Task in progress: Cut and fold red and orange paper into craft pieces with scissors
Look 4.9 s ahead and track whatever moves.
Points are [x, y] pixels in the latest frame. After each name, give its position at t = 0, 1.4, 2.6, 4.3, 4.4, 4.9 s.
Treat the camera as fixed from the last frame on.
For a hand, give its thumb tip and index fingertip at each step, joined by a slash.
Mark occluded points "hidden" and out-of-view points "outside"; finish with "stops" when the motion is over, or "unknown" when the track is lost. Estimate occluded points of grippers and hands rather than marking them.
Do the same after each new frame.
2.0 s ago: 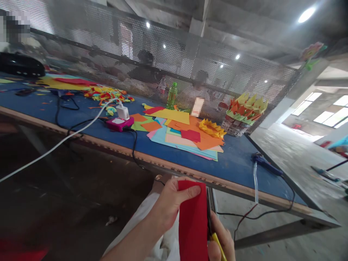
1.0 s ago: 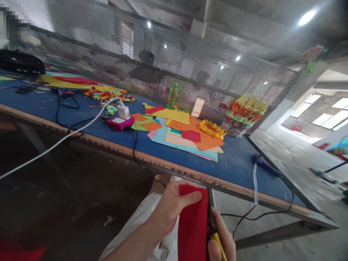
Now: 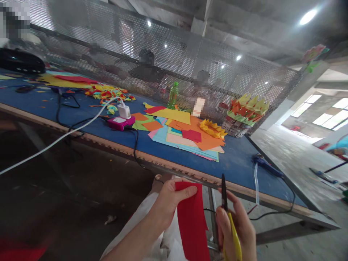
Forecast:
long red paper strip: [192, 221] [193, 140] [189, 150] [222, 135] [221, 135] [218, 138]
scissors with yellow and red handles: [228, 216] [251, 173] stops
small red paper piece: [190, 135] [190, 135] [190, 135] [190, 135] [191, 135] [186, 98]
left hand: [198, 187]/[196, 189] [176, 123]/[172, 122] [168, 143]/[168, 141] [191, 128]/[189, 127] [191, 129]/[189, 128] [187, 105]/[185, 106]
right hand: [220, 207]/[222, 191] [214, 146]/[212, 148] [210, 154]/[209, 152] [233, 152]/[235, 152] [233, 152]/[236, 152] [232, 152]/[233, 151]

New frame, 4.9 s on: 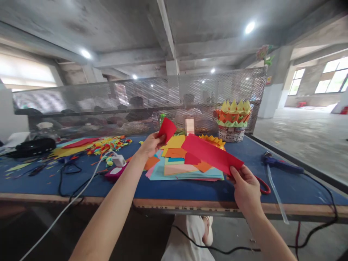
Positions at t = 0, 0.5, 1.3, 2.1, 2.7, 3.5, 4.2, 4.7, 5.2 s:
long red paper strip: [212, 155] [202, 161] [201, 163] [202, 165] [202, 165] [202, 165] [198, 168] stops
small red paper piece: [167, 130] [180, 155] hidden hidden hidden hidden hidden hidden hidden
left hand: [170, 136]/[170, 136] [179, 157]/[177, 152] [181, 158]/[176, 159] [181, 160]/[173, 163] [182, 159]/[175, 162] [182, 160]/[175, 162] [182, 164]/[180, 163] stops
right hand: [230, 166]/[232, 163] [223, 167]/[224, 163] [221, 168]/[222, 165] [221, 168]/[222, 164] [221, 168]/[221, 163] [221, 168]/[222, 165] [218, 172]/[217, 169] stops

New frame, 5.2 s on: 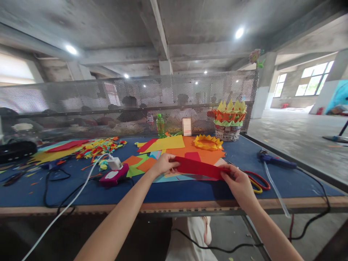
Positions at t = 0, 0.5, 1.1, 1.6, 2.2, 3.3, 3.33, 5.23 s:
long red paper strip: [198, 168] [203, 154] [201, 152] [197, 154] [186, 164] [184, 165] stops
scissors with yellow and red handles: [254, 181] [254, 181] [254, 181] [254, 181] [254, 181] [254, 181] [254, 181] [213, 182]
left hand: [182, 165]/[180, 166] [183, 160]/[178, 164] [183, 159]/[178, 163] [182, 154]/[185, 154] [186, 162]/[187, 163] [185, 161]/[186, 161] stops
right hand: [220, 172]/[218, 169] [211, 166]/[208, 164] [194, 163]/[195, 166] [196, 163]/[197, 167] [190, 169]/[190, 173] [188, 169]/[191, 174] [188, 169]/[192, 174] [222, 178]/[213, 185]

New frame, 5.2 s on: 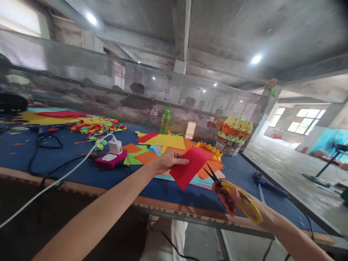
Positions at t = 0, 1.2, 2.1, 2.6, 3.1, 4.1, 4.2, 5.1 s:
long red paper strip: [189, 167] [188, 175] [188, 174] [188, 174] [188, 174] [189, 175] [188, 175] [186, 176]
scissors with yellow and red handles: [229, 193] [218, 192] [217, 195] [216, 194] [215, 194] [213, 193] stops
left hand: [192, 163]/[192, 162] [192, 170]/[193, 171] [192, 170]/[193, 171] [192, 170]/[192, 172] [192, 170]/[192, 172] [191, 172]/[192, 173] stops
right hand: [230, 190]/[215, 195] [215, 192]/[208, 195] [211, 192]/[208, 198] [206, 192]/[210, 201] [207, 196]/[210, 201] [202, 195]/[207, 197] [202, 195]/[207, 197] [201, 195]/[205, 195]

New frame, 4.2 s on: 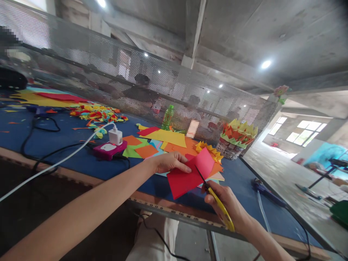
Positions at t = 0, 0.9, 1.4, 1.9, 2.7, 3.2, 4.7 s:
long red paper strip: [189, 174] [187, 175] [185, 176] [185, 177] [184, 179] [183, 179] [182, 167]
scissors with yellow and red handles: [214, 196] [211, 196] [210, 196] [210, 196] [207, 193] [206, 193] [228, 195]
left hand: [193, 172]/[194, 173] [191, 174]/[194, 173] [191, 174]/[193, 174] [190, 174]/[192, 174] [191, 176]/[193, 175] [191, 176]/[193, 175] [186, 156]/[185, 155]
right hand: [203, 197]/[206, 199] [202, 197]/[205, 197] [200, 198]/[203, 196] [199, 198]/[203, 195] [197, 196]/[203, 196] [195, 193]/[203, 196] [227, 190]/[228, 191]

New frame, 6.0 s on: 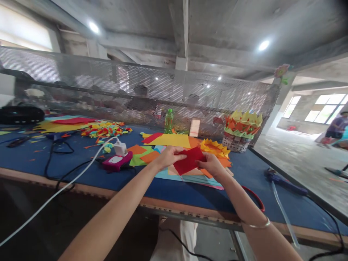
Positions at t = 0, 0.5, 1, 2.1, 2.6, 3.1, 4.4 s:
long red paper strip: [189, 160] [196, 162] [192, 163] [190, 163] [190, 163] [191, 162] [189, 160]
left hand: [187, 157]/[190, 157] [190, 162]/[197, 152] [188, 163]/[188, 156] [188, 165]/[188, 160] [189, 165]/[188, 160] [191, 164]/[188, 159] [187, 162]/[188, 156]
right hand: [193, 162]/[192, 159] [193, 167]/[193, 160] [195, 168]/[196, 154] [198, 163]/[191, 156] [199, 165]/[195, 151] [198, 164]/[197, 151] [196, 164]/[194, 159]

